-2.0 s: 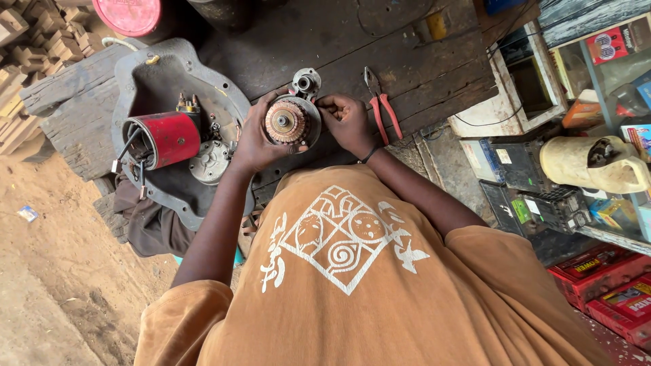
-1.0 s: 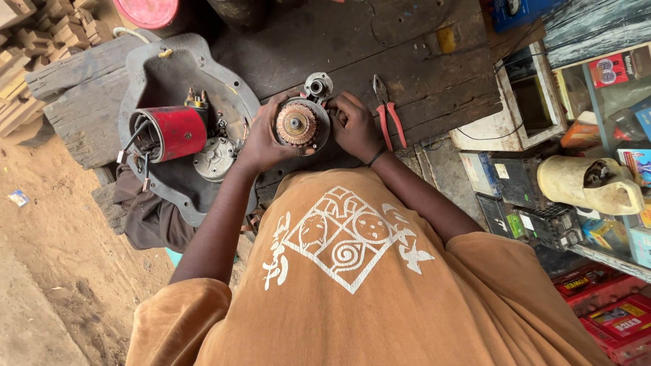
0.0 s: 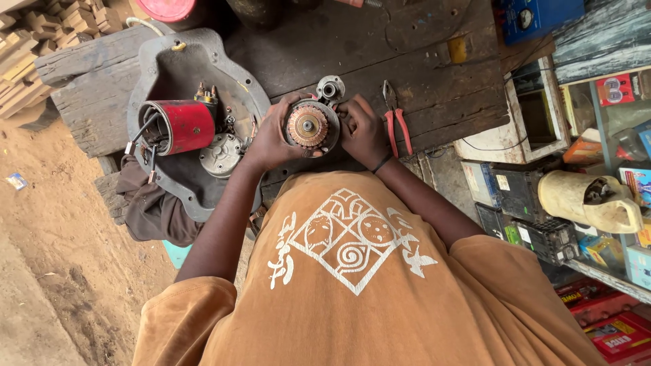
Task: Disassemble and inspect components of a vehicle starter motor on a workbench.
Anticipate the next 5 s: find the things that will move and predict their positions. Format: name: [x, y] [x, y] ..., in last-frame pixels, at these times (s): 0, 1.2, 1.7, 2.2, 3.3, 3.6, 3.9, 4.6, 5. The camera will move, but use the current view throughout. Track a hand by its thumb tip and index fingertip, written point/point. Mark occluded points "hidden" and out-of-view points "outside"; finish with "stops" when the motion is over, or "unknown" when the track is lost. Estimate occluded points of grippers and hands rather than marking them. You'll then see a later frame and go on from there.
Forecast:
left hand: [316, 155]/[306, 97] [316, 167]/[299, 107] [316, 169]/[303, 108] [317, 167]/[300, 105] [318, 165]/[306, 104] [319, 164]/[305, 103] [318, 166]/[305, 106] [321, 162]/[308, 101] [321, 160]/[315, 104]
right hand: [339, 118]/[340, 112] [342, 131]/[337, 122] [342, 129]/[339, 121] [345, 125]/[341, 118] [346, 123]/[341, 114] [348, 117]/[339, 115] stops

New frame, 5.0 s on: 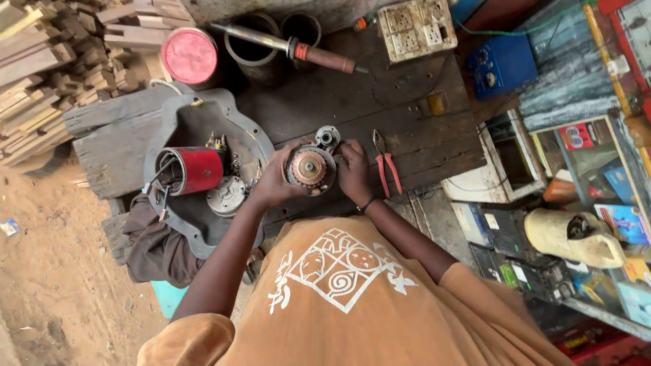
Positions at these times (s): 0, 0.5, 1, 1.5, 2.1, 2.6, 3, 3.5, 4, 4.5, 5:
starter motor armature with red drive housing: [312, 166] [314, 164] [312, 167] [318, 160] [317, 160] [316, 158] [316, 163] [316, 172] [315, 169] [302, 157] [296, 161]
left hand: [315, 193]/[310, 145] [318, 192]/[311, 144] [312, 190]/[309, 143] [316, 189]/[306, 140] [312, 187]/[307, 139] [314, 187]/[308, 139] [316, 191]/[306, 141] [313, 203]/[305, 153] [313, 198]/[306, 149] [304, 188]/[291, 146] [314, 192]/[300, 149]
right hand: [343, 158]/[337, 153] [345, 157]/[340, 153] [339, 159]/[337, 154] [337, 159]/[336, 152] [333, 160]/[335, 150] [333, 160]/[335, 149] [330, 168]/[334, 155] [338, 177]/[336, 162] [337, 170]/[333, 157] [328, 153]/[321, 152] [338, 156]/[330, 156]

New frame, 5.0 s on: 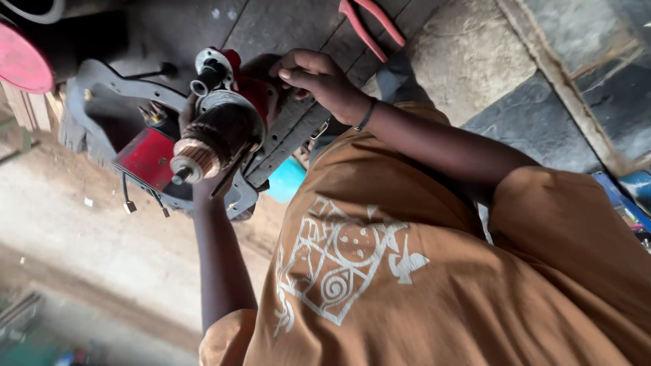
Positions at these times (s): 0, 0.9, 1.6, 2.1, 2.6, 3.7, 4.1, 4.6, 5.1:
starter motor armature with red drive housing: [224, 122] [242, 102] [279, 108] [292, 109] [300, 100] [303, 74] [296, 79] [281, 161] [308, 115]
left hand: [270, 148]/[225, 98] [278, 131]/[241, 85] [277, 99]/[262, 76] [268, 120]/[269, 107] [290, 114]/[289, 107] unknown
right hand: [286, 73]/[280, 76] [344, 70]/[338, 73] [343, 102]/[338, 97] [315, 108]/[318, 90] [322, 95]/[319, 78] [325, 81]/[324, 65] [325, 86]/[324, 70] [311, 126]/[317, 123] [340, 86]/[339, 83]

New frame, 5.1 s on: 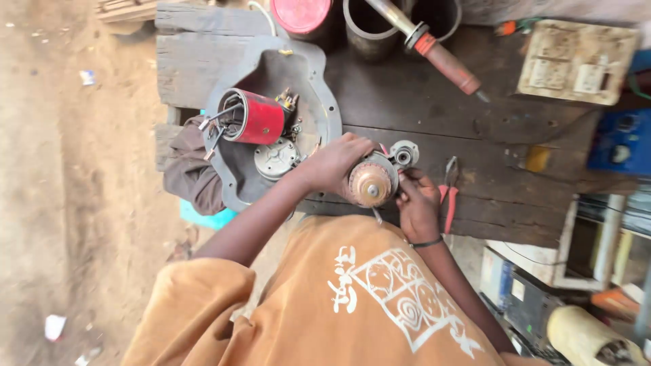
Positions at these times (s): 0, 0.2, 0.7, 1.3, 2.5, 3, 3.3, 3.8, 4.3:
starter motor armature with red drive housing: [376, 178] [381, 174] [377, 165] [375, 160] [348, 160] [357, 162] [367, 165] [371, 167] [372, 168]
left hand: [363, 201]/[377, 153] [364, 205]/[370, 153] [361, 199]/[369, 148] [360, 191]/[374, 137] [344, 192]/[358, 145] [349, 194]/[361, 145] [353, 200]/[366, 149] [354, 207]/[365, 154] [352, 211]/[367, 156]
right hand: [403, 178]/[403, 175] [411, 182]/[408, 175] outside [416, 191]/[412, 182] [376, 154]/[372, 158] [384, 157]/[380, 157] [392, 157]/[387, 159] [394, 164]/[390, 167] [400, 162]/[397, 172]

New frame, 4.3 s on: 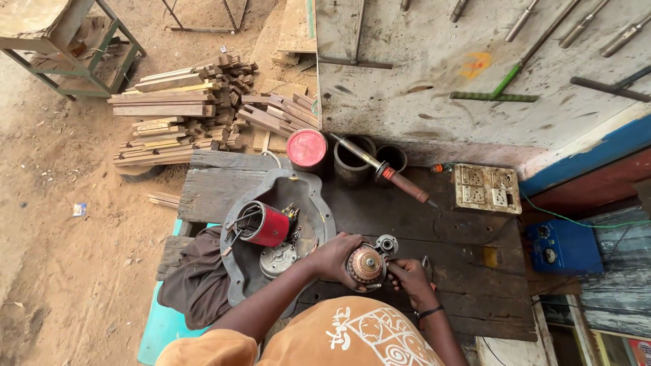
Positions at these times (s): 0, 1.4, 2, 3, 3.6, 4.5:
starter motor armature with red drive housing: [369, 262] [373, 261] [372, 263] [375, 256] [377, 250] [368, 244]
round silver end cap: [279, 259] [279, 259] [279, 259] [279, 259] [279, 259] [291, 238]
left hand: [360, 290]/[369, 246] [360, 291]/[363, 248] [358, 292]/[362, 247] [361, 286]/[364, 238] [364, 279]/[367, 234] [301, 242]/[273, 236]
right hand: [388, 264]/[386, 273] [391, 264]/[389, 266] [391, 265]/[389, 266] [392, 262]/[392, 260] [392, 256]/[392, 255] [402, 269]/[404, 266]

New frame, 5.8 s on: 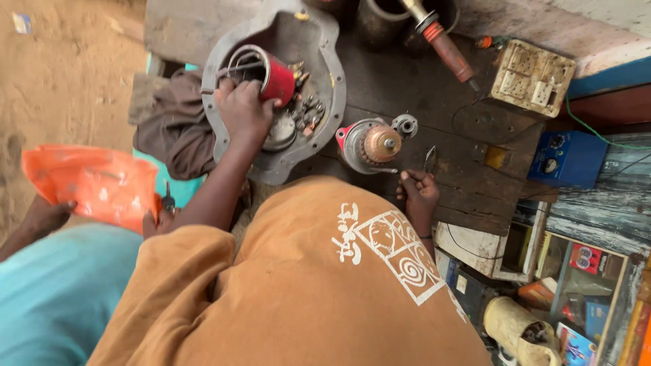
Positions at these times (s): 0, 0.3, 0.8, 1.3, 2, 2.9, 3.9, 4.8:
red cylindrical field coil housing: [262, 77] [267, 73] [379, 52] [385, 71] [373, 78] stops
black starter solenoid with copper terminals: [296, 77] [296, 77] [296, 77] [296, 77] [286, 78] [243, 79] [251, 86] [257, 96]
small round metal washer: hidden hidden hidden hidden hidden [285, 90] [313, 82] [320, 89]
left hand: [276, 101]/[259, 94] [275, 95]/[261, 83] [353, 78]/[368, 64] [368, 89]/[376, 83] [281, 94]/[274, 64] [252, 91]/[232, 79] [259, 95]/[242, 85] [263, 105]/[250, 86]
right hand: [405, 175]/[407, 173] [420, 203]/[421, 203] [417, 211]/[418, 210] [416, 228]/[417, 228] [413, 212]/[415, 212] [290, 100]/[294, 100] [319, 82]/[313, 81] [326, 89]/[315, 85]

